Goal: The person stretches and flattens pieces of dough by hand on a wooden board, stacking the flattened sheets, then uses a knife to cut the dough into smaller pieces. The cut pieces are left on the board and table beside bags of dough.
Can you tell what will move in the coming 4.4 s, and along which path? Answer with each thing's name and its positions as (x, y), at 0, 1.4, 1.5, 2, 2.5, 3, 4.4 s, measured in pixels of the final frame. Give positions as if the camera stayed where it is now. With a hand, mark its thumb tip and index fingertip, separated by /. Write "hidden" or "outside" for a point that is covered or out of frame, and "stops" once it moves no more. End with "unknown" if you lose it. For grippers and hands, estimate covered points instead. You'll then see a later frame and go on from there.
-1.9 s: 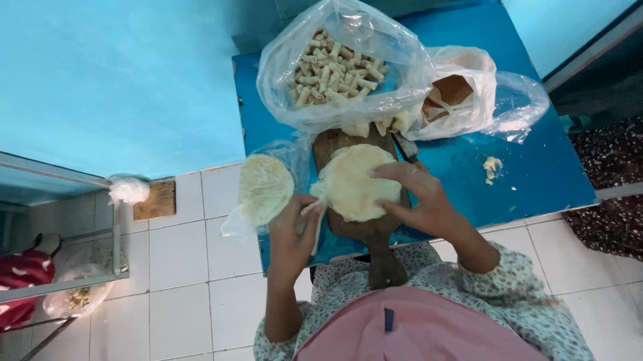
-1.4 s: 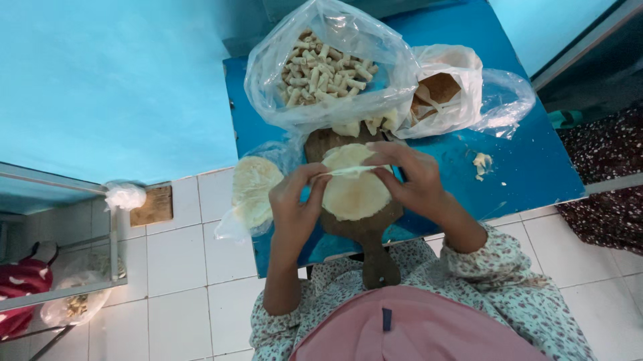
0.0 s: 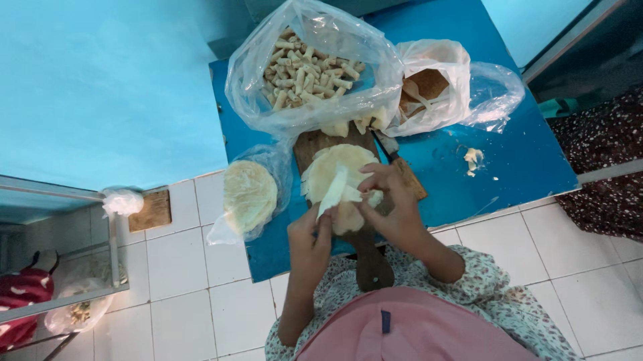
thin round dough sheet: (336, 197) (353, 221) (349, 208) (341, 185) (335, 182) (330, 184) (333, 193)
thin round dough sheet: hidden (260, 203) (260, 203) (260, 203) (260, 203) (260, 203) (274, 212)
left hand: (328, 211)/(332, 207) (328, 215)/(329, 211) (318, 191)/(317, 191) (302, 166)/(302, 169) (304, 202)/(302, 198) (320, 220)/(314, 209) (261, 200)/(258, 190)
right hand: (357, 204)/(364, 170) (377, 205)/(371, 182) (366, 183)/(363, 159) (351, 155)/(352, 135) (341, 222)/(335, 183) (343, 194)/(342, 183) (324, 175)/(322, 163)

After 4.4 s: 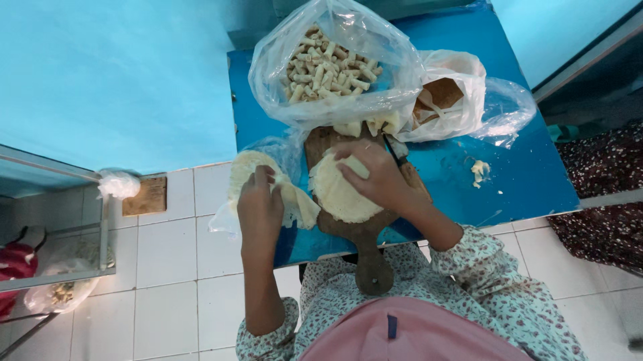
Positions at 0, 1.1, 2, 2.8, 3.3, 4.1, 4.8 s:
thin round dough sheet: (288, 198) (364, 184) (360, 171) hidden hidden hidden hidden
left hand: (273, 186)/(272, 176) (331, 172)/(329, 169) (342, 204)/(341, 195) (348, 173)/(331, 152) (348, 174)/(336, 154) (336, 192)/(318, 168) (373, 202)/(362, 160)
right hand: (340, 167)/(341, 155) (392, 155)/(394, 128) (402, 197)/(390, 181) (367, 166)/(377, 120) (366, 171)/(377, 123) (355, 170)/(353, 131) (405, 178)/(417, 144)

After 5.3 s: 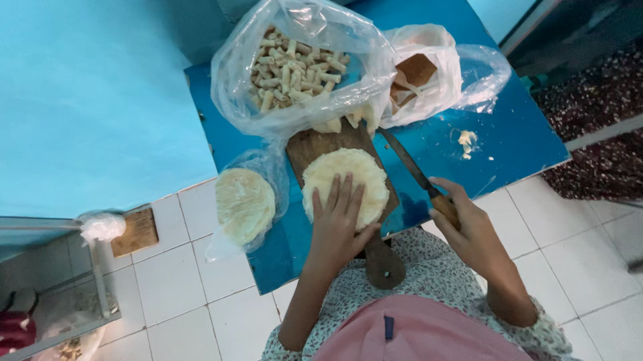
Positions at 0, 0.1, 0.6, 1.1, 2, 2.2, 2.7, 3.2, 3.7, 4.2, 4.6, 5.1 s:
knife with wooden handle: (425, 183) (425, 190) (363, 195) (343, 192) (338, 189) (337, 188) (336, 188) (333, 186) (336, 187) (342, 193) (349, 201) (355, 205)
left hand: (379, 225)/(361, 182) (375, 222)/(359, 185) (343, 208)/(329, 183) (336, 198)/(315, 171) (333, 196)/(311, 170) (333, 196)/(310, 170) (332, 195)/(308, 168) (331, 196)/(307, 168) (332, 196)/(309, 169) (334, 199)/(312, 172) (337, 202)/(315, 176) (340, 205)/(318, 178)
right hand: (432, 212)/(437, 180) (433, 222)/(437, 189) (387, 237)/(379, 201) (367, 232)/(356, 197) (365, 229)/(352, 195) (364, 229)/(351, 195) (364, 227)/(347, 191) (368, 227)/(347, 191) (369, 229)/(348, 191) (378, 237)/(358, 198) (384, 242)/(362, 203) (391, 249)/(370, 210)

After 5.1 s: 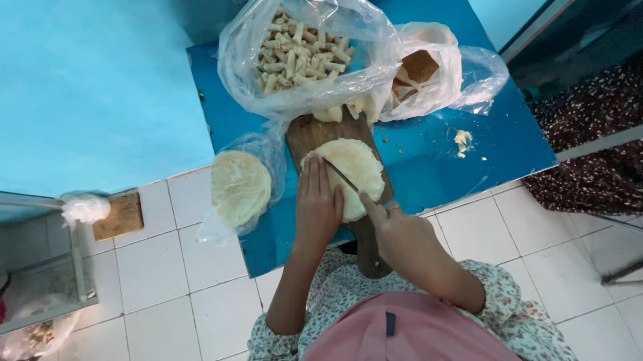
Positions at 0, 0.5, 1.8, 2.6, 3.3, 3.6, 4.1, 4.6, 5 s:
knife with wooden handle: (354, 188) (360, 200) (368, 198) (366, 196) (363, 199) (365, 204) (369, 214) (366, 224) (375, 234)
left hand: (338, 188)/(319, 159) (340, 191)/(321, 162) (330, 185)/(328, 158) (329, 184)/(328, 152) (334, 188)/(332, 156) (334, 190)/(333, 158) (336, 196)/(337, 164) (332, 198)/(331, 167) (333, 201)/(333, 170)
right hand: (387, 232)/(369, 193) (394, 247)/(375, 203) (401, 247)/(384, 200) (396, 241)/(380, 196) (395, 243)/(376, 201) (395, 250)/(379, 206) (400, 263)/(385, 219) (398, 276)/(380, 232) (402, 284)/(388, 240)

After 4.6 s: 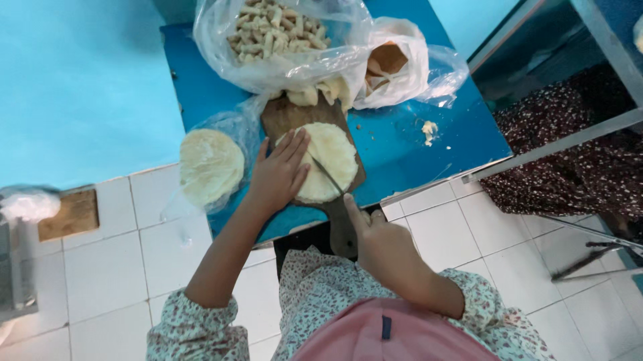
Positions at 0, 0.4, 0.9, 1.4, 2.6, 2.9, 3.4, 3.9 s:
knife with wooden handle: (339, 189) (347, 197) (356, 206) (359, 210) (356, 217) (359, 220) (360, 212) (361, 213)
left hand: (306, 166)/(306, 135) (307, 169)/(308, 138) (312, 171)/(313, 140) (335, 156)/(323, 120) (330, 159)/(320, 124) (329, 164)/(321, 132) (331, 168)/(328, 137) (332, 168)/(327, 137)
right hand: (369, 240)/(353, 195) (373, 247)/(360, 201) (384, 259)/(372, 213) (387, 263)/(375, 217) (385, 264)/(373, 226) (386, 268)/(376, 228) (383, 255)/(374, 212) (400, 261)/(376, 216)

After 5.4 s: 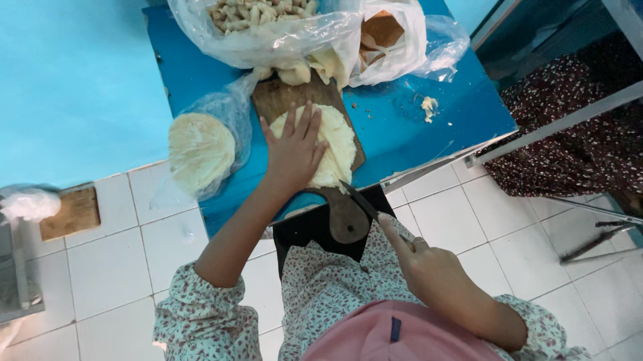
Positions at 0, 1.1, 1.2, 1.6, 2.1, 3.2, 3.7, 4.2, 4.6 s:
knife with wooden handle: (370, 209) (303, 112) (297, 104) (296, 93) (314, 94) (304, 89) (316, 76) (329, 64) (327, 61)
thick stack of round dough sheets: (313, 146) (317, 144) (316, 143) (318, 145) (320, 145) (319, 144) (320, 140) stops
left hand: (324, 143)/(317, 109) (295, 127)/(280, 110) (297, 124)/(278, 106) (296, 129)/(289, 109) (304, 132)/(294, 104) (303, 121)/(293, 108) (311, 125)/(303, 97) stops
right hand: (413, 265)/(386, 212) (317, 110)/(315, 90) (317, 115)/(316, 100) (319, 114)/(313, 91) (322, 114)/(323, 91) (321, 111)/(324, 88) (324, 119)/(318, 77) (331, 110)/(329, 75) (334, 106)/(334, 72)

